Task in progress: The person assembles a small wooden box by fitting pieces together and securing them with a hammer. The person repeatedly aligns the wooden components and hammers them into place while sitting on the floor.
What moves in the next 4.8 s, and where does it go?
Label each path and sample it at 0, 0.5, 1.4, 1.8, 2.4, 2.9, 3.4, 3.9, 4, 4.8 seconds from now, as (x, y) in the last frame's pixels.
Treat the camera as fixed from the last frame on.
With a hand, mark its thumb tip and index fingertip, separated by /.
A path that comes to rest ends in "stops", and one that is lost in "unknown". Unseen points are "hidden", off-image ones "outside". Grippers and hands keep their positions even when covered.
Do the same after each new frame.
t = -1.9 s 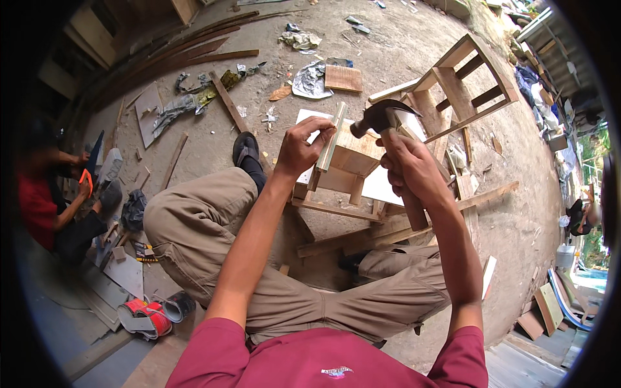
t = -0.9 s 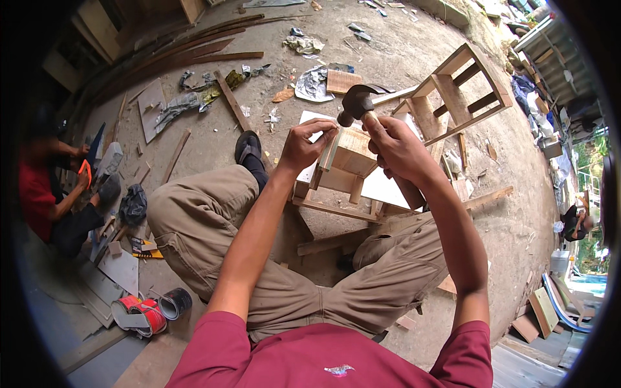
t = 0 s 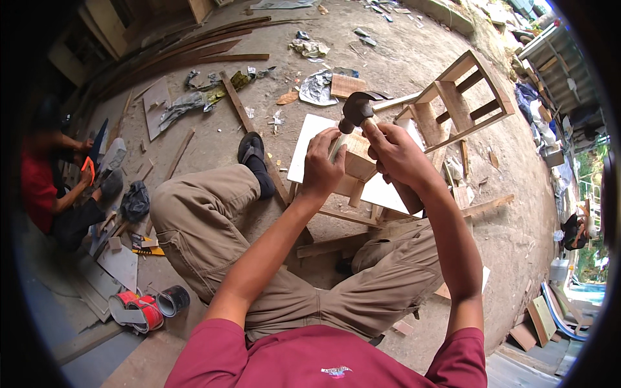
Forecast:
claw hammer with wooden handle: (376, 139) (380, 125) (379, 133) (376, 144) (384, 140) (382, 148) (399, 139) (385, 157) (380, 161) (391, 144)
left hand: (344, 147)/(339, 131) (344, 145)/(341, 132) (342, 134)/(338, 133) (348, 140)/(341, 135) (347, 153)/(344, 135) stops
right hand: (366, 121)/(371, 145) (370, 108)/(369, 128) (370, 113)/(369, 135) (366, 129)/(370, 147) (376, 121)/(372, 139) (376, 130)/(369, 150) (402, 119)/(386, 135) (389, 137)/(370, 147) (385, 139)/(366, 150) (389, 131)/(380, 144)

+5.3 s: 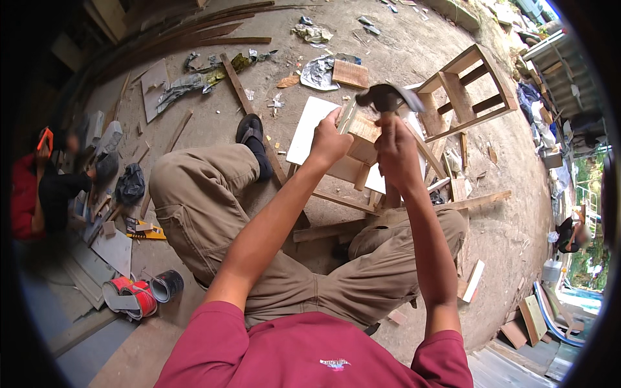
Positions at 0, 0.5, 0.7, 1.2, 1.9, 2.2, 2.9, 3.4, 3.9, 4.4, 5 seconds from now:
claw hammer with wooden handle: (389, 131) (384, 150) (373, 151) (398, 121) (379, 126) (407, 129) (409, 169) (415, 180) (407, 164) (411, 168) (411, 178)
small wooden box with legs: (357, 145) (355, 146) (347, 148) (358, 141) (352, 143) (356, 143) (345, 142) (323, 123) (338, 106) (374, 115) (377, 93)
left hand: (347, 137)/(338, 109) (345, 134)/(337, 108) (341, 132)/(335, 108) (342, 133)/(334, 106) (343, 134)/(338, 110) (351, 136)/(329, 112) (336, 127)/(328, 136) (299, 119)/(291, 130) (314, 98)/(318, 105) (385, 144)/(381, 141) (376, 154)/(376, 134)
right hand: (383, 114)/(376, 127) (392, 129)/(374, 139) (377, 126)/(359, 141) (400, 103)/(385, 115) (368, 114)/(370, 124) (399, 109)/(390, 123) (389, 147)/(398, 145) (330, 146)/(352, 113) (398, 169)/(413, 172) (404, 173)/(414, 179) (405, 116)/(410, 115)

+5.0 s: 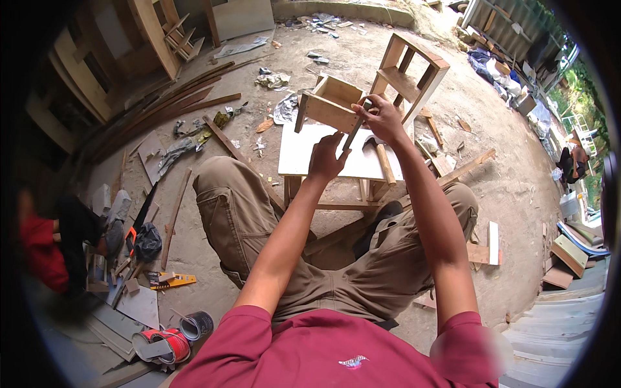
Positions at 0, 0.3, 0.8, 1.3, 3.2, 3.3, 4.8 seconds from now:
claw hammer with wooden handle: (382, 159) (384, 160) (385, 162) (379, 154) (376, 145) stops
small wooden box with legs: (333, 105) (333, 132) (336, 137) (335, 139) (321, 142) (320, 142) (327, 143)
left hand: (347, 151)/(342, 135) (297, 159)/(295, 164) (295, 164)/(292, 162) (316, 154)/(309, 138) (308, 162)/(307, 156) (307, 162)/(306, 157) (313, 165)/(313, 160)
right hand: (353, 110)/(360, 109) (349, 138)/(356, 132) (380, 178)/(393, 175) (366, 163)/(377, 145) (342, 164)/(342, 149) (338, 168)/(338, 152) (335, 173)/(335, 155)

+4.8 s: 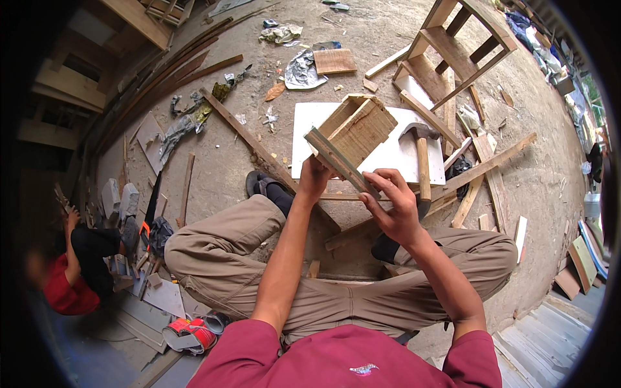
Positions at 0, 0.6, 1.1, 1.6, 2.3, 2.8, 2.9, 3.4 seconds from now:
claw hammer with wooden handle: (423, 160) (421, 153) (446, 131) (425, 157) hidden hidden hidden hidden
small wooden box with legs: (353, 134) (333, 110) (358, 118) (359, 118) (360, 118) (377, 124) stops
left hand: (335, 160)/(335, 153) (319, 146)/(312, 141) (341, 153)/(331, 145) (316, 156)/(309, 140) (320, 146)/(320, 136) (357, 155)/(343, 133) (354, 157)/(337, 134) (352, 156)/(344, 134)
right hand: (364, 197)/(366, 174) (409, 168)/(430, 153) (440, 146)/(432, 139) (422, 169)/(428, 163) (402, 134)/(411, 111) (410, 151)/(422, 137) (410, 153)/(423, 135) (412, 147)/(421, 129)

